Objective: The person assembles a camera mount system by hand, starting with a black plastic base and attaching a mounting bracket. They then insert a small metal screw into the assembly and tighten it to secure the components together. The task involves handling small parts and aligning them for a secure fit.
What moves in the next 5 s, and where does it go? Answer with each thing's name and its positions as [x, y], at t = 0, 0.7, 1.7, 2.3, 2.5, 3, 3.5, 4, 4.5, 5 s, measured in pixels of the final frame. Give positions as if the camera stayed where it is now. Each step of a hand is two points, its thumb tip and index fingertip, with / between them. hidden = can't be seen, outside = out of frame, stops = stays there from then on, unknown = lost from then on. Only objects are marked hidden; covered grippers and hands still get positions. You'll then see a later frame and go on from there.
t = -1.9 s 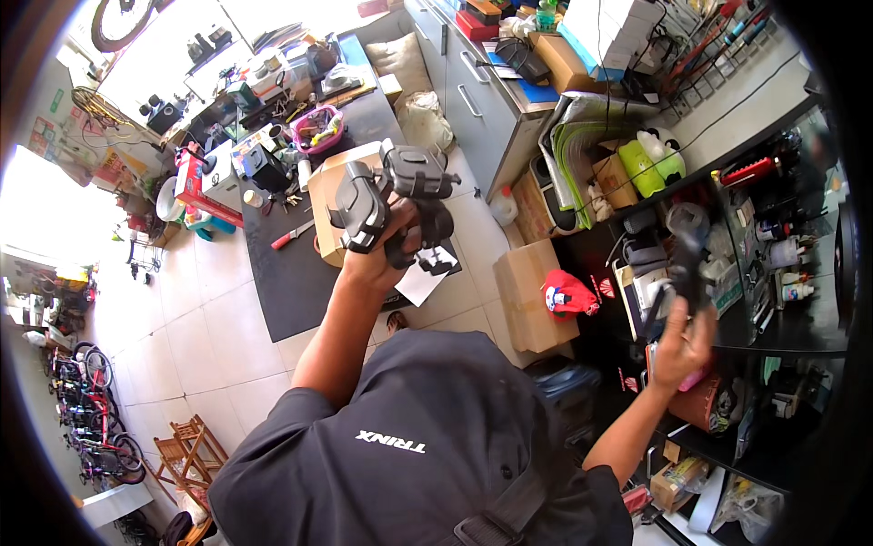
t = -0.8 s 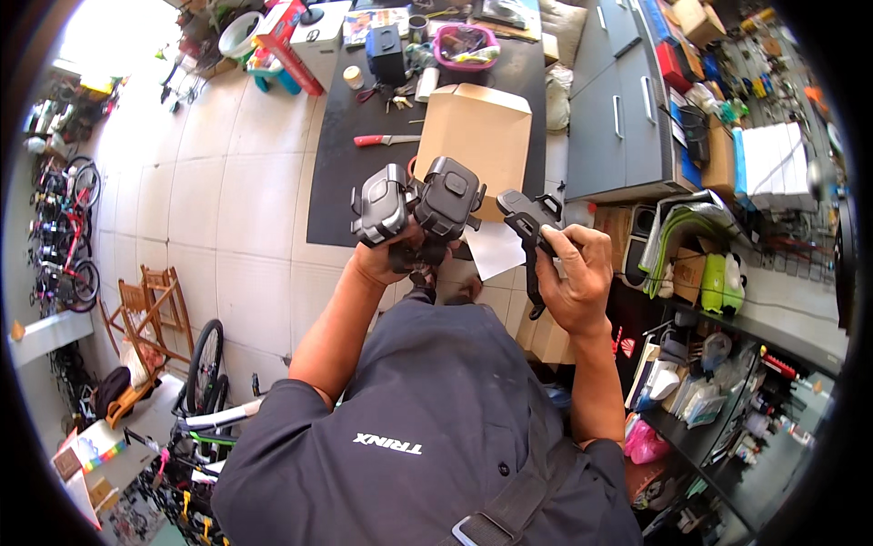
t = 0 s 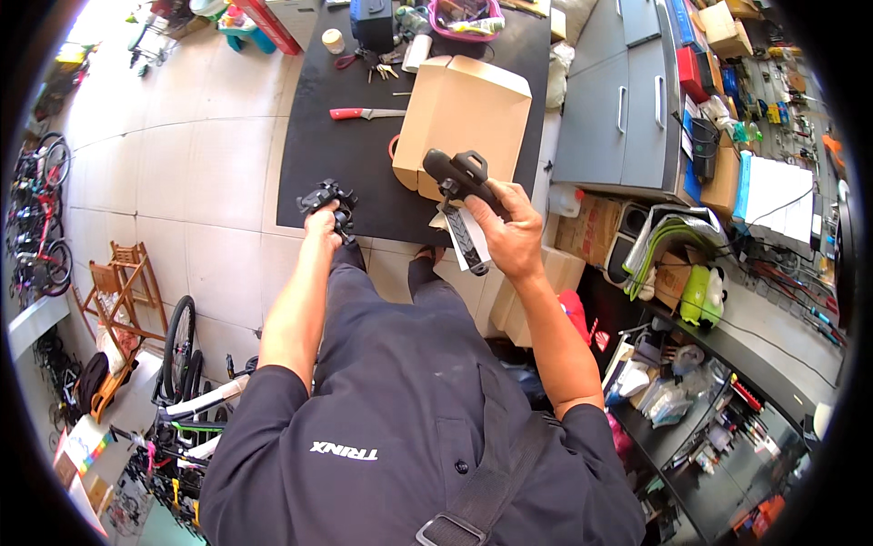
black phone holder with long arm: [458, 184] [369, 163] [342, 195] [332, 198] [332, 221] [317, 201] [299, 202] [301, 205] [311, 200] [294, 205]
black phone holder with metal clamp: [338, 202] [376, 160] stops
black phone holder with ring clamp: [318, 199] [331, 150] stops
left hand: [339, 199]/[333, 195] [330, 161]/[329, 158] [321, 195]/[348, 205] [299, 194]/[340, 216] [305, 197]/[339, 228] [294, 187]/[324, 222] [276, 197]/[301, 239] [293, 199]/[319, 229] [290, 190]/[315, 229] [285, 189]/[304, 217]
right hand: [469, 204]/[482, 176] [373, 187]/[389, 169] [327, 238]/[359, 181] [346, 224]/[344, 207] [357, 210]/[346, 171] [339, 220]/[358, 199] [314, 243]/[332, 178] [313, 246]/[334, 185] [329, 222]/[340, 194] [303, 271]/[284, 264]

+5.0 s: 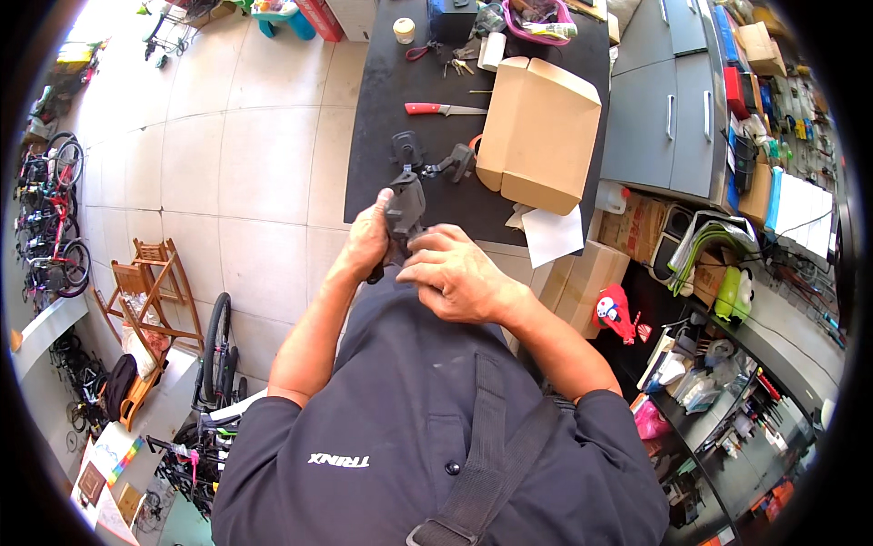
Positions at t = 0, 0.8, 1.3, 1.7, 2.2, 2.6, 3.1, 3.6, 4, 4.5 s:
black phone holder with long arm: [404, 212] [378, 189] [429, 224] [432, 223] [447, 205] [418, 177] [385, 163] [370, 194] [381, 182] [389, 182]
black phone holder with metal clamp: [457, 161] [457, 161] [457, 161] [457, 161] [457, 161] [457, 161] [457, 161] [457, 161] [461, 156] [472, 150]
left hand: [386, 192]/[404, 222] [364, 173]/[378, 198] [419, 224]/[409, 211] [416, 200]/[416, 226] [427, 211]/[417, 208] [388, 163]/[397, 203] [354, 171]/[370, 179] [360, 198]/[362, 205] [376, 196]/[374, 198] [385, 202]/[376, 192]
right hand: [425, 284]/[406, 279] [395, 233]/[404, 245] [457, 189]/[408, 213] [439, 252]/[446, 182] [451, 212]/[435, 183] [403, 213]/[434, 143] [372, 186]/[399, 145] [448, 197]/[463, 197] [454, 176]/[456, 186] [470, 172]/[480, 182]

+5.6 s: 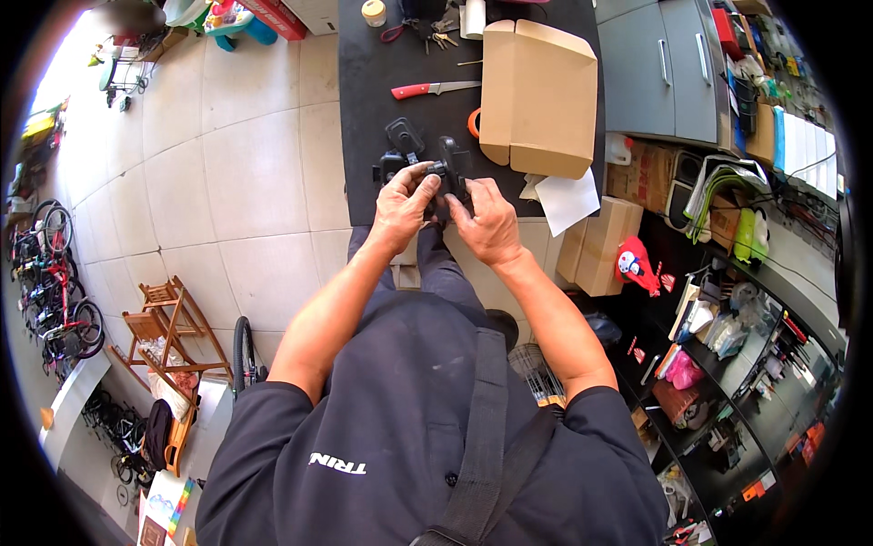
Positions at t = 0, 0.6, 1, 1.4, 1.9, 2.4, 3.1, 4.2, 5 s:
black phone holder with metal clamp: [452, 171] [450, 194] [430, 204] [423, 203] [414, 196] [413, 190] [413, 196] [391, 197] [384, 198]
left hand: [438, 179]/[436, 166] [436, 205]/[440, 184] [411, 214]/[424, 197] [408, 215]/[421, 195] [398, 213]/[418, 189] [397, 204]/[422, 181] [396, 206]/[412, 182] [376, 205]/[398, 191] [370, 213]/[393, 187]
right hand: [452, 201]/[463, 184] [438, 232]/[461, 170] [413, 253]/[463, 174] [414, 241]/[452, 187] [410, 241]/[451, 173] [405, 231]/[458, 159] [422, 182]/[418, 184] [384, 234]/[434, 181] [380, 231]/[418, 171]

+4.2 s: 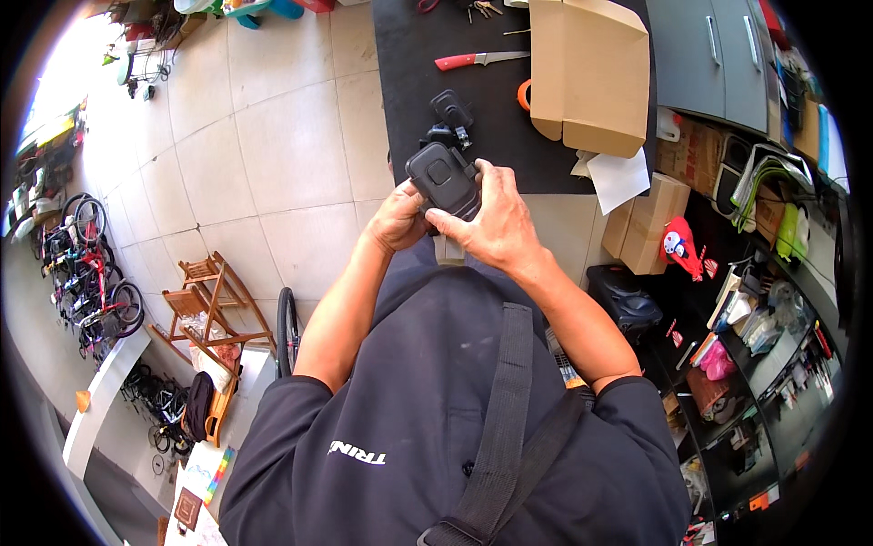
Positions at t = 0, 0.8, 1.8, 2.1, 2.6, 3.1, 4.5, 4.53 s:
black phone holder with metal clamp: [443, 180] [438, 183] [510, 155] [503, 133] [511, 131] stops
black phone holder with ring clamp: [452, 111] [452, 111] [452, 111] [455, 107] [431, 104] [448, 124] [455, 134] [456, 133]
left hand: [427, 187]/[448, 170] [421, 197]/[444, 168] [440, 114]/[426, 123] [453, 119]/[434, 108] [426, 121]/[433, 98] [445, 140]/[452, 120] [444, 151]/[454, 132] [445, 150]/[455, 132]
right hand: [436, 219]/[487, 162] [433, 218]/[473, 156] [515, 155]/[516, 163] [502, 144]/[515, 137] [450, 147]/[492, 106] [433, 164]/[490, 111] [444, 174]/[506, 110] [444, 174]/[505, 112]

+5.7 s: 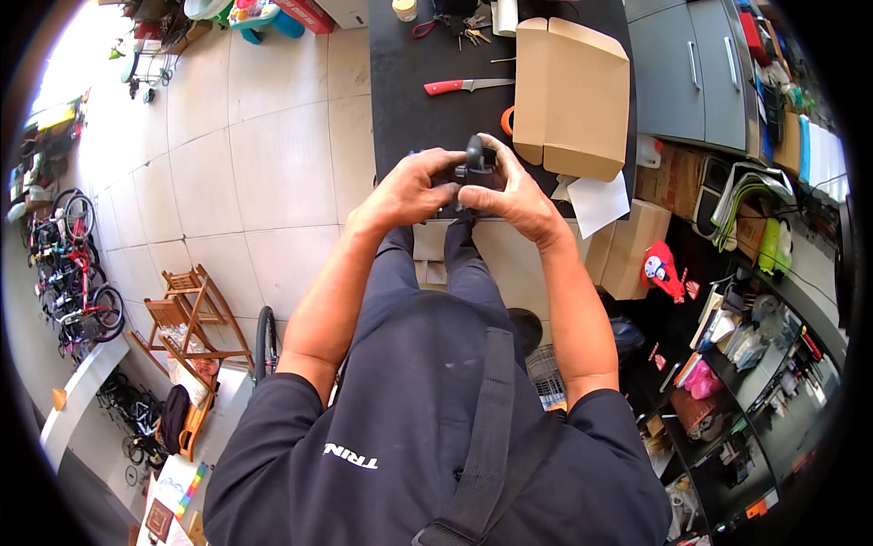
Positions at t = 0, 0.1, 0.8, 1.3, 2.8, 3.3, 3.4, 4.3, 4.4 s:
black phone holder with ring clamp: [473, 161] [481, 161] [480, 155] [437, 176] [375, 186] [405, 196] [394, 210] [438, 231] [437, 231]
left hand: [457, 185]/[467, 162] [464, 184]/[473, 158] [453, 170]/[459, 157] [413, 177]/[415, 180] [369, 187]/[359, 180] [388, 199]/[386, 198] [387, 185]/[388, 207] [427, 205]/[406, 215] [425, 205]/[407, 214]
right hand: [467, 183]/[477, 145] [469, 182]/[481, 142] [452, 185]/[470, 135] [482, 191]/[489, 139] [457, 144]/[472, 147] [392, 220]/[405, 190] [396, 235]/[413, 180] [463, 206]/[435, 214] [461, 206]/[430, 217]

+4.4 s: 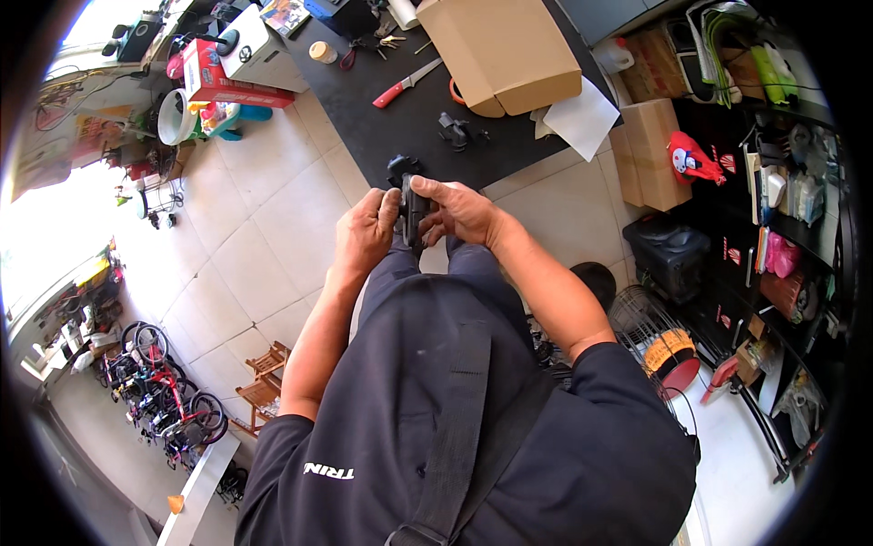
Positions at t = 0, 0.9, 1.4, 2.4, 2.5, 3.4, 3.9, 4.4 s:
black phone holder with ring clamp: [411, 209] [358, 175] [353, 177] [350, 172] [350, 172] [354, 182] [349, 188] [357, 159]
left hand: [394, 193]/[389, 209] [340, 181]/[348, 179] [337, 184]/[348, 191] [304, 164]/[351, 173] [300, 162]/[349, 176] [346, 206]/[353, 182] [342, 200]/[349, 185] [340, 189]/[334, 166]
right hand: [418, 178]/[407, 201] [349, 204]/[358, 153] [354, 208]/[350, 152] [349, 194]/[360, 146] [347, 194]/[359, 147] [365, 208]/[350, 155] [368, 204]/[328, 165] [347, 183]/[370, 149]

